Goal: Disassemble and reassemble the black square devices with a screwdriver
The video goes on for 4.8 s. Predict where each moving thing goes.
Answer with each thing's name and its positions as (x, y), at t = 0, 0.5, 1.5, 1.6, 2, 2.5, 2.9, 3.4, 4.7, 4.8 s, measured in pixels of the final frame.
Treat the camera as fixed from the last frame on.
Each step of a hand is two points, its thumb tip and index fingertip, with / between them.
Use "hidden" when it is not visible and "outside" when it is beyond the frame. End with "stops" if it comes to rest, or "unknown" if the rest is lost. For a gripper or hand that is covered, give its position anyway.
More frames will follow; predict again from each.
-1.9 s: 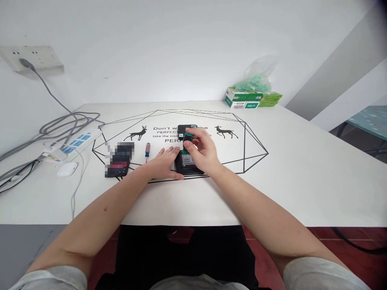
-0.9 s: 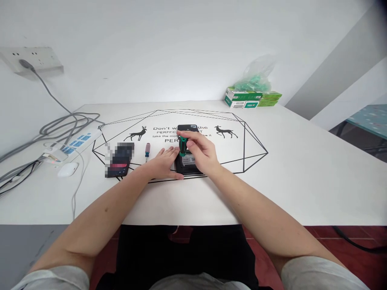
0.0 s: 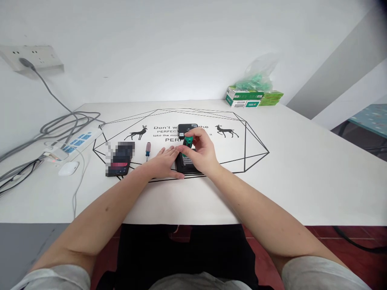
green and black screwdriver: (187, 145) (187, 146) (183, 147) (183, 147) (195, 136) (193, 137) (191, 139) stops
black square device: (189, 162) (189, 163) (189, 162) (189, 161) (193, 165) stops
left hand: (185, 177)/(183, 148) (185, 178)/(184, 149) (185, 177)/(183, 148) (186, 177)/(183, 148) (187, 182)/(183, 151) (189, 185)/(187, 151) stops
right hand: (178, 146)/(183, 137) (180, 146)/(185, 140) (185, 144)/(182, 135) (185, 144)/(181, 136) (196, 131)/(198, 121) (187, 137)/(190, 126) (193, 131)/(193, 127) (193, 131)/(186, 127) (184, 137)/(189, 128) (187, 135)/(189, 126)

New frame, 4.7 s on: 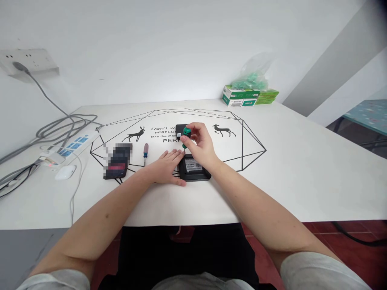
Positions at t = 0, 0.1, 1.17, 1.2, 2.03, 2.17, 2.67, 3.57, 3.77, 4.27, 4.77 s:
green and black screwdriver: (186, 138) (185, 140) (206, 141) (206, 142) (201, 141) (201, 141) (201, 141) (201, 141) (201, 141) (207, 146) (210, 149)
black square device: (194, 167) (194, 167) (175, 143) (172, 142) (161, 152) (163, 149) (162, 133) (165, 132) stops
black square device: (184, 131) (184, 131) (184, 131) (184, 131) (184, 131) (184, 131) (184, 131) (184, 131) (185, 132) (175, 144) (181, 161)
left hand: (188, 186)/(185, 151) (188, 186)/(185, 151) (176, 149)/(178, 135) (171, 142)/(173, 131) (152, 138)/(149, 129) (166, 149)/(168, 142) (172, 161)/(171, 158) (172, 161)/(172, 158) (172, 161)/(172, 158) (186, 164)/(175, 137) (186, 179)/(187, 149)
right hand: (181, 137)/(186, 128) (184, 136)/(186, 127) (203, 145)/(204, 140) (202, 145)/(203, 139) (167, 166)/(155, 149) (166, 158)/(154, 147) (164, 146)/(158, 129) (169, 135)/(172, 123) (183, 145)/(179, 125) (179, 158)/(179, 122) (203, 151)/(206, 139)

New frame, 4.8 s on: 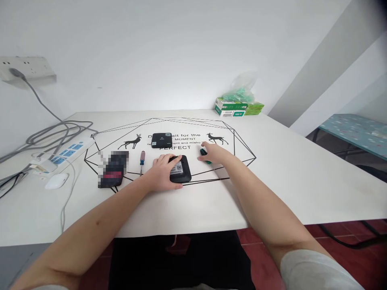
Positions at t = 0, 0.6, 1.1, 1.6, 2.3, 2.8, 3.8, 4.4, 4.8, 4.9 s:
green and black screwdriver: (206, 156) (194, 143) (192, 147) (189, 151) (192, 147) stops
right hand: (199, 158)/(201, 147) (187, 143)/(188, 130) (183, 146)/(185, 137) (188, 144)/(184, 139) (189, 143)/(185, 135) (188, 143)/(185, 133) (182, 144)/(184, 136) (182, 144)/(184, 136) (189, 142)/(185, 134) (185, 144)/(184, 135)

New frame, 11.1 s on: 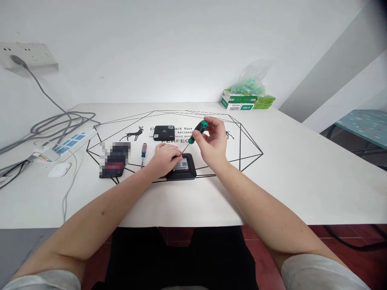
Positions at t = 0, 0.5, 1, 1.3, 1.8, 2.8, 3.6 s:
green and black screwdriver: (196, 135) (196, 135) (195, 135) (190, 135) (184, 134) stops
black square device: (181, 166) (181, 166) (181, 166) (190, 165) stops
left hand: (181, 157)/(181, 160) (155, 145)/(157, 148) (171, 186)/(170, 150) (182, 181)/(182, 150) stops
right hand: (194, 131)/(204, 119) (194, 131)/(202, 120) (192, 132)/(199, 120) (187, 133)/(192, 121) (179, 133)/(184, 121) (176, 131)/(182, 125) (177, 134)/(185, 129)

